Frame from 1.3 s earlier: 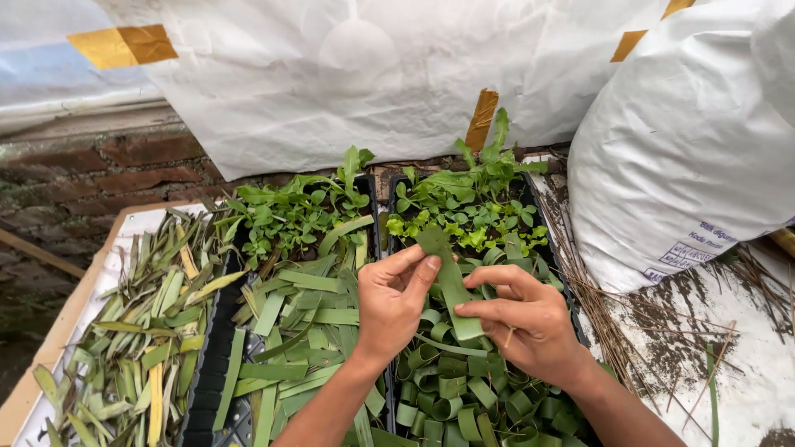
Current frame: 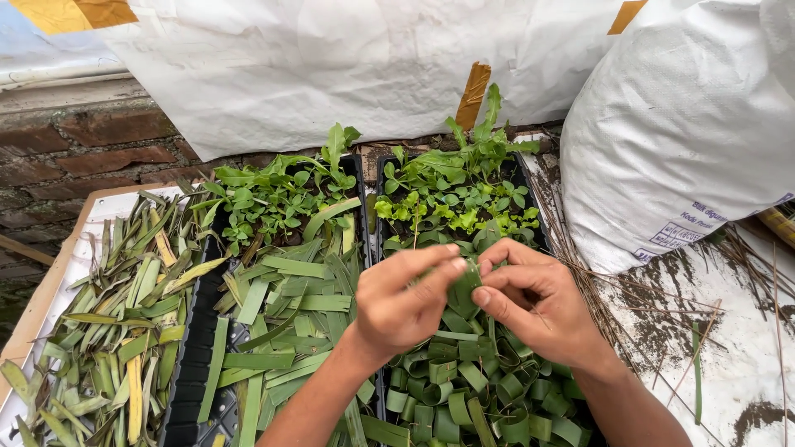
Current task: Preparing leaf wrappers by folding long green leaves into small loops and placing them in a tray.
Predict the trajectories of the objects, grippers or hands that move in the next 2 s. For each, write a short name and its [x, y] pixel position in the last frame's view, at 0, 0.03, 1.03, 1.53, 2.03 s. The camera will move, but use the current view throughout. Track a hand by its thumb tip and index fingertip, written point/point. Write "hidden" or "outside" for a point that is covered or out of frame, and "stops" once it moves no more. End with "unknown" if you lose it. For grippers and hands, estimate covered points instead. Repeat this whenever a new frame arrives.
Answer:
green leaf strip: [465, 286] [464, 283] [469, 267] [450, 254] [456, 255]
left hand: [451, 279]/[461, 266] [445, 278]/[453, 260] [476, 297]/[468, 268] [456, 271]/[461, 257] [462, 277]/[461, 253]
right hand: [475, 295]/[472, 303] [476, 293]/[475, 300] [484, 284]/[478, 274] [567, 311]/[545, 271] [489, 281]/[486, 273]

